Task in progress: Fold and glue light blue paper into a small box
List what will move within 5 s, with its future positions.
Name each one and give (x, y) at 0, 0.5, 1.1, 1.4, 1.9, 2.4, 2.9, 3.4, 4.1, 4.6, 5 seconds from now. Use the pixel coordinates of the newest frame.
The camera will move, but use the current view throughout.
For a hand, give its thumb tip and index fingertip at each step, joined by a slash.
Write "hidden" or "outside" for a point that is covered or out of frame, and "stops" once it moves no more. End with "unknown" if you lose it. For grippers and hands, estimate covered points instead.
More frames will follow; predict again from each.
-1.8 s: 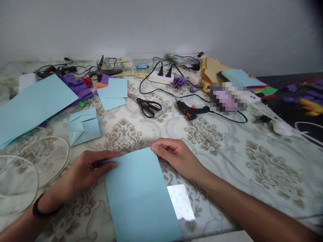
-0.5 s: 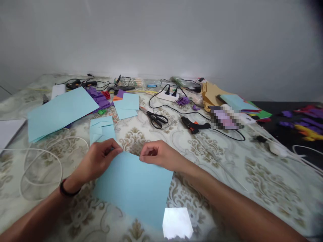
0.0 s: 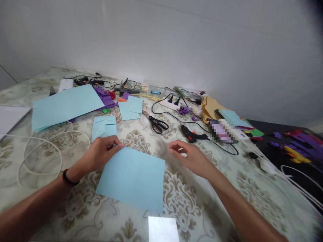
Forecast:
light blue paper sheet: (133, 179) (137, 186) (132, 196) (128, 176) (135, 190) (132, 205) (143, 184) (136, 200) (125, 177) (138, 151) (142, 154)
left hand: (124, 145)/(119, 152) (126, 149)/(123, 157) (129, 161)/(130, 166) (122, 148)/(120, 153) (129, 158)/(128, 163) (129, 167)/(131, 172) (116, 152)/(116, 155) (133, 167)/(133, 168) (121, 151)/(118, 155) (123, 139)/(120, 131) (128, 147)/(128, 142)
right hand: (168, 150)/(167, 150) (139, 157)/(140, 159) (143, 170)/(142, 169) (157, 156)/(158, 158) (144, 161)/(143, 164) (139, 172)/(137, 173) (152, 161)/(151, 162) (144, 169)/(141, 170) (164, 156)/(164, 157) (164, 146)/(168, 128) (157, 160)/(153, 146)

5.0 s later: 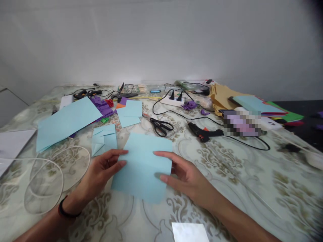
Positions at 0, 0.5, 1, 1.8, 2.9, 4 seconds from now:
light blue paper sheet: (142, 167) (146, 176) (151, 183) (153, 177) (146, 201) (151, 180)
left hand: (126, 161)/(128, 154) (127, 166)/(129, 153) (130, 170)/(131, 166) (129, 172)/(132, 159) (121, 199)/(144, 169) (105, 165)/(110, 163)
right hand: (160, 172)/(155, 154) (170, 169)/(171, 135) (172, 165)/(163, 168) (173, 169)/(173, 178) (154, 196)/(154, 187) (191, 159)/(184, 159)

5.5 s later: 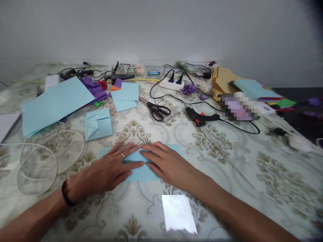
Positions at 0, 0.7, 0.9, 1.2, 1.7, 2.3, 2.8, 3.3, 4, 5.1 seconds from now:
light blue paper sheet: (141, 163) (144, 163) (145, 164) (142, 164) (141, 155) (135, 142) (138, 146) (144, 163) (144, 165) (139, 157)
left hand: (129, 170)/(145, 166) (109, 173)/(131, 165) (114, 173)/(131, 158) (122, 179)/(138, 153) (122, 166)/(132, 159) (107, 138)/(96, 118) (126, 154)/(127, 156) (129, 160)/(131, 164) (131, 165)/(134, 168) (117, 149)/(123, 137)
right hand: (147, 163)/(140, 154) (168, 160)/(165, 150) (174, 156)/(171, 151) (161, 171)/(153, 148) (159, 165)/(150, 154) (171, 144)/(169, 148) (160, 159)/(168, 165) (164, 163)/(158, 172) (159, 161)/(142, 173) (160, 147)/(162, 152)

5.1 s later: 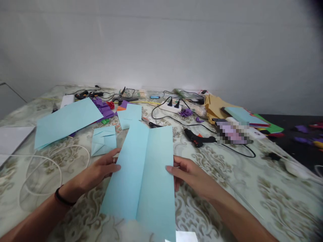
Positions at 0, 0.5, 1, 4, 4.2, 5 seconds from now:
light blue paper sheet: (143, 175) (140, 199) (139, 207) (142, 198) (142, 199) (144, 174)
left hand: (123, 165)/(129, 153) (128, 168)/(128, 155) (123, 162)/(125, 143) unknown
right hand: (163, 166)/(165, 171) (160, 165)/(160, 162) (162, 168)/(163, 165) (195, 203)/(188, 207) (189, 225)/(183, 230) (171, 187)/(179, 194)

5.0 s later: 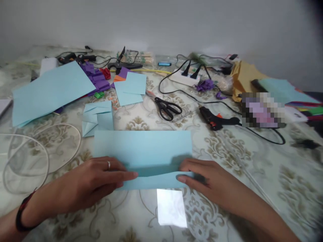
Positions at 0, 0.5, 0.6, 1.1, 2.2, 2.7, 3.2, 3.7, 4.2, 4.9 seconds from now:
light blue paper sheet: (144, 160) (146, 159) (147, 159) (142, 159) (150, 161) (144, 158) (141, 157) (140, 154) (142, 150) (142, 152)
left hand: (117, 180)/(138, 176) (115, 170)/(133, 174) (114, 170)/(132, 174) (126, 198)/(151, 193) (140, 213)/(156, 192) (137, 202)/(154, 188) (141, 210)/(156, 185) (133, 191)/(150, 178) (133, 183)/(149, 171) (128, 178)/(150, 169)
right hand: (176, 175)/(185, 182) (179, 174)/(184, 179) (179, 174)/(184, 179) (175, 173)/(166, 165) unknown

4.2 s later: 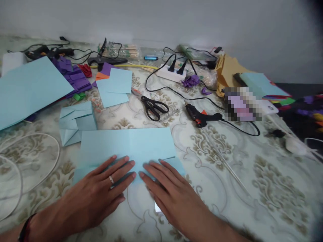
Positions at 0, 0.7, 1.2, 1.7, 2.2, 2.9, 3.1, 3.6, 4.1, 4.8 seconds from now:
light blue paper sheet: (129, 155) (130, 156) (135, 155) (134, 154) (130, 154) (132, 154) (122, 173) (124, 188) (127, 166) (126, 164)
left hand: (120, 190)/(136, 176) (116, 186)/(137, 175) (124, 195)/(135, 173) (119, 183)/(132, 172) (103, 178)/(113, 171) (126, 203)/(124, 159) (128, 190)/(122, 144) (106, 189)/(128, 160) (111, 151)/(124, 141) (120, 147)/(120, 141)
right hand: (153, 189)/(139, 175) (162, 191)/(147, 174) (158, 184)/(147, 173) (148, 179)/(137, 170) (152, 175)/(145, 166) (156, 186)/(147, 167) outside/(114, 202) (154, 158)/(144, 144) (150, 149)/(145, 139) (138, 147)/(136, 139)

